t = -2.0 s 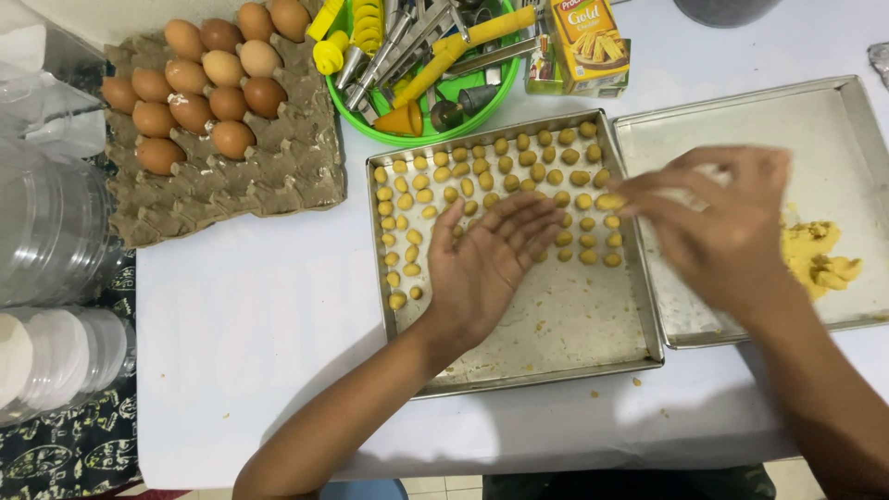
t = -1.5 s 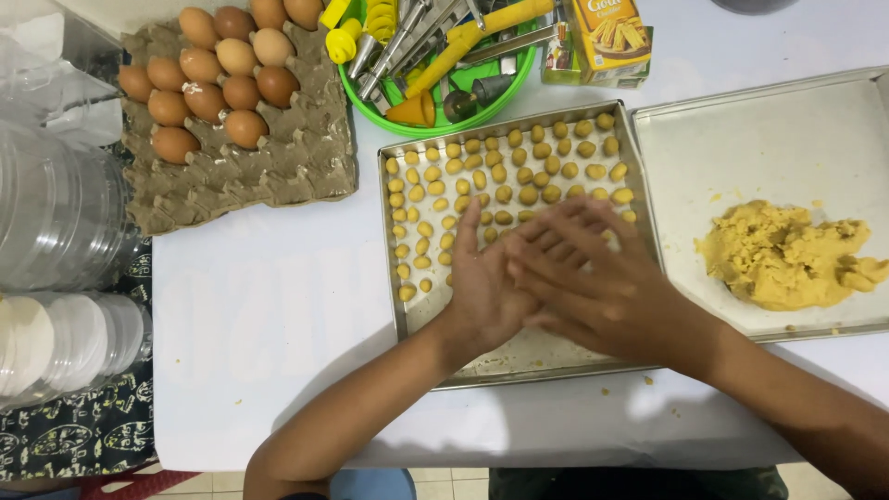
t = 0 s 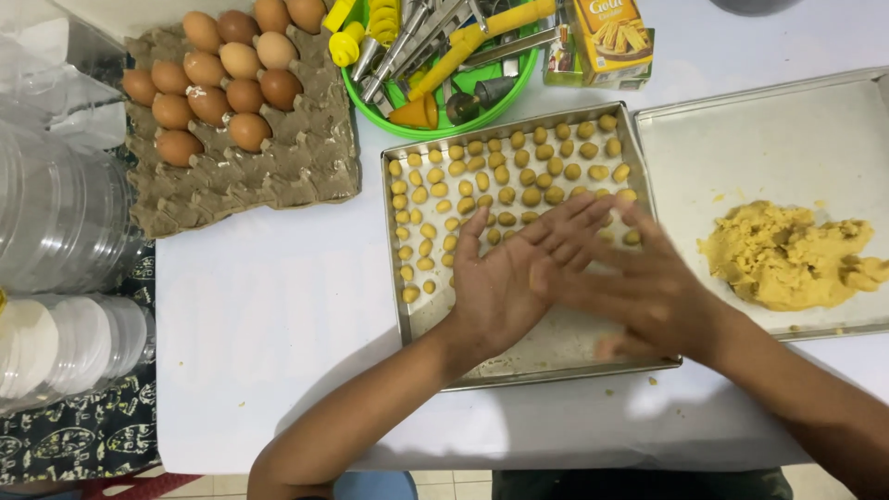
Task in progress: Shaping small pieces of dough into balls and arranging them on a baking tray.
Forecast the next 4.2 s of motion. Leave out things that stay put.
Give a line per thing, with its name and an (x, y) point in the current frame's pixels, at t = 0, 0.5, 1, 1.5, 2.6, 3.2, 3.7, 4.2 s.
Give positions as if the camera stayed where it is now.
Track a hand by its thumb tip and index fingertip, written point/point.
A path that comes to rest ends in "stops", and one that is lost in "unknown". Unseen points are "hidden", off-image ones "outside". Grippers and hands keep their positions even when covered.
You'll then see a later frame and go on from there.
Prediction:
small yellow dough ball: hidden hidden (551, 255) (629, 199) (537, 267) hidden hidden hidden
left hand: (486, 202)/(590, 197) (492, 206)/(594, 203) (487, 200)/(587, 197) (552, 237)/(610, 252) (628, 410)/(610, 446) (556, 275)/(551, 296) (525, 238)/(527, 259) (522, 237)/(528, 255)
right hand: (599, 358)/(541, 282) (561, 396)/(512, 310) (552, 275)/(554, 224) (628, 218)/(657, 187) (542, 276)/(537, 259) (745, 194)/(754, 164) (752, 224)/(776, 204) (751, 224)/(768, 204)

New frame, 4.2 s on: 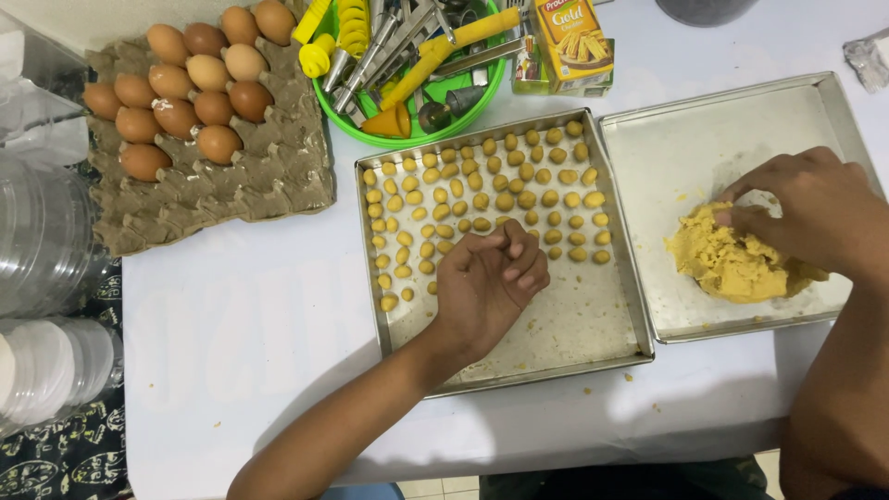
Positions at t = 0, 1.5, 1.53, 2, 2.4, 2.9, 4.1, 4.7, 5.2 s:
small yellow dough ball: (722, 210) (535, 285) (534, 287) (538, 295) (542, 292) (536, 290) (526, 280) stops
left hand: (501, 241)/(508, 259) (497, 218)/(564, 228) (500, 219)/(569, 231) (512, 218)/(581, 247) (505, 219)/(584, 242) (505, 218)/(578, 242) (485, 214)/(572, 232) stops
right hand: (719, 221)/(733, 202) (555, 283)/(559, 286) (553, 284)/(554, 288) (564, 280)/(555, 295) (559, 285)/(550, 274) (552, 296)/(550, 289) (722, 221)/(726, 206) (719, 220)/(722, 200) (722, 222)/(715, 206)

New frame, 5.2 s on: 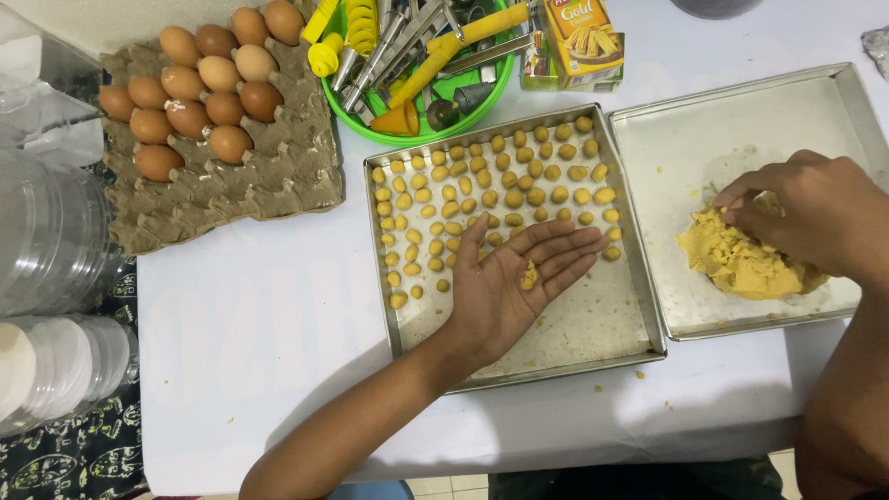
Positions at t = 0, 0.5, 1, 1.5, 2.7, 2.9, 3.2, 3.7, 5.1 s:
small yellow dough ball: (529, 276) (530, 277) (535, 280) (536, 277) (532, 288) (532, 275) (531, 256) (527, 289) hidden
left hand: (488, 211)/(574, 228) (488, 212)/(575, 228) (501, 213)/(580, 232) (505, 215)/(582, 230) (481, 209)/(583, 219) (492, 214)/(587, 222) (490, 213)/(585, 224) (481, 209)/(587, 221) (479, 206)/(589, 214)
right hand: (731, 217)/(723, 201) (666, 239)/(639, 208) (559, 282)/(548, 289) (558, 279)/(551, 268) (556, 379)/(524, 314) (553, 342)/(527, 275) (550, 313)/(529, 246) (562, 380)/(523, 317) (574, 365)/(529, 299)

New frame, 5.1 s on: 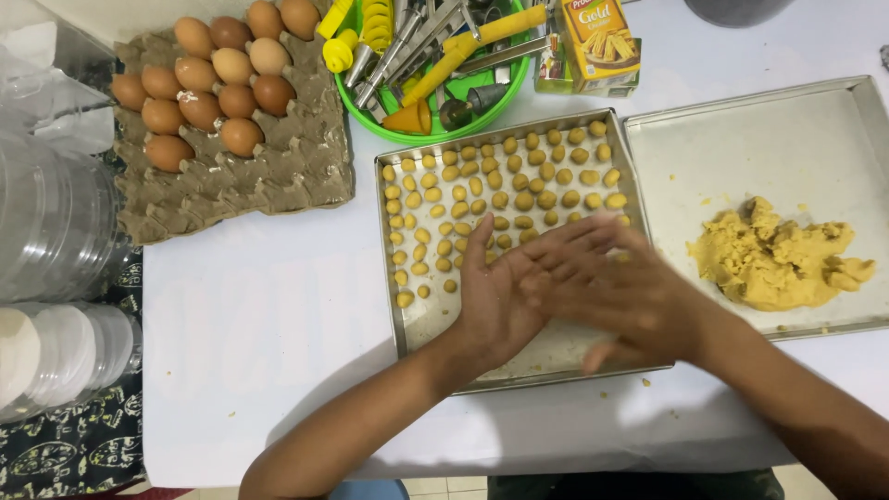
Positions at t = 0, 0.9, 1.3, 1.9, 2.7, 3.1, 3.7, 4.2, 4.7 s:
small yellow dough ball: hidden hidden hidden (532, 297) (576, 243) (560, 271) stops
left hand: (490, 210)/(600, 222) (488, 213)/(587, 220) (487, 212)/(585, 222) (499, 213)/(597, 229) (586, 394)/(629, 445) (587, 402)/(623, 462) (583, 400)/(625, 459) (581, 397)/(629, 455) (568, 307)/(616, 327)
right hand: (581, 373)/(537, 304) (560, 369)/(520, 290) (550, 378)/(519, 302) (540, 305)/(532, 288) (579, 259)/(575, 230) (570, 285)/(558, 261) (564, 285)/(552, 261) (561, 283)/(556, 267) (685, 215)/(666, 184)

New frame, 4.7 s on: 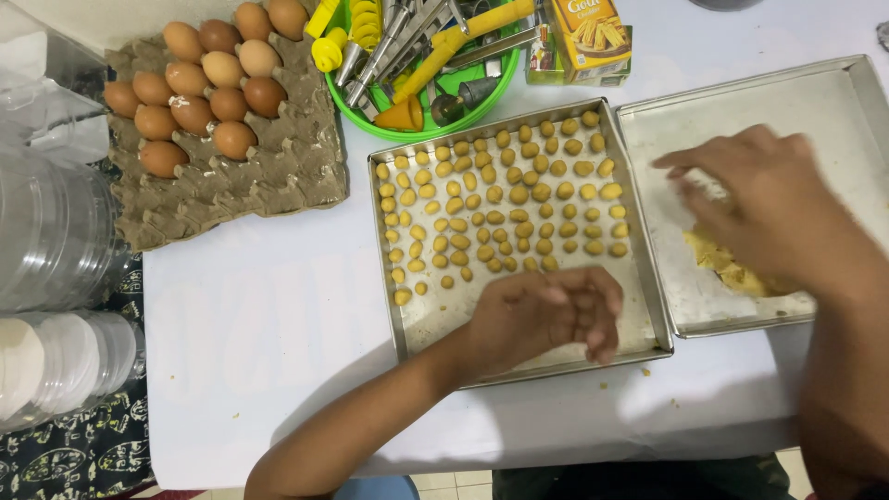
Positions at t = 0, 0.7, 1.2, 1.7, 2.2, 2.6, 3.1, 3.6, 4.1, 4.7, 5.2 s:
small yellow dough ball: hidden (756, 190) (756, 186) (760, 182) (752, 167) (736, 162) (664, 191) (556, 272) (550, 272) (543, 272) hidden
left hand: (563, 298)/(612, 316) (541, 272)/(590, 275) (542, 271)/(593, 278) (538, 269)/(591, 278) (539, 268)/(592, 277) (538, 262)/(586, 269) (540, 246)/(584, 240) (519, 222)/(580, 221) (514, 215)/(585, 218) (522, 217)/(604, 215) (530, 221)/(595, 206)
right hand: (682, 200)/(662, 169) (753, 197)/(755, 172) (758, 194)/(753, 178) (758, 183)/(759, 177) (745, 178)/(748, 160) (741, 163)/(731, 152) (679, 200)/(673, 180) (568, 279)/(562, 265) (546, 295)/(532, 273) (572, 296)/(546, 265) (559, 386)/(516, 306)

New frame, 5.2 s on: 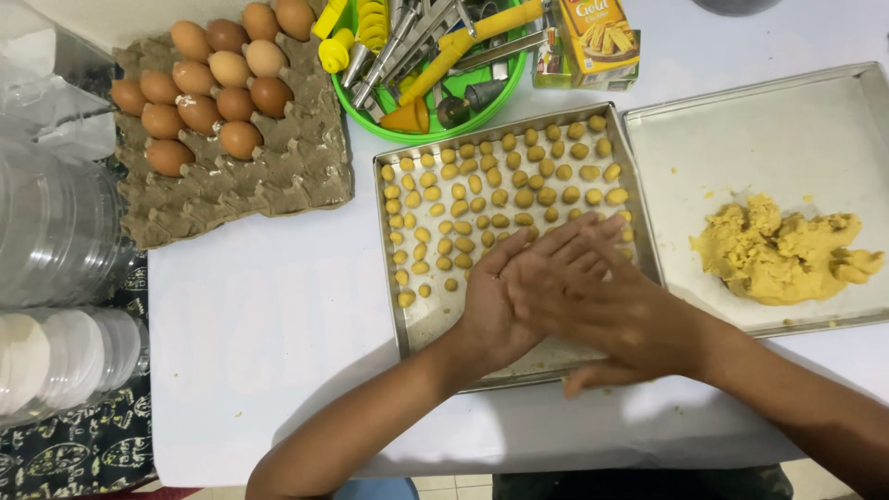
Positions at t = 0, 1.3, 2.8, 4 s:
small yellow dough ball: hidden (535, 271) (525, 294) (524, 297)
left hand: (534, 228)/(600, 213) (535, 229)/(568, 231) (529, 224)/(592, 206) (523, 223)/(590, 204)
right hand: (560, 395)/(519, 313) (563, 343)/(530, 249) unknown

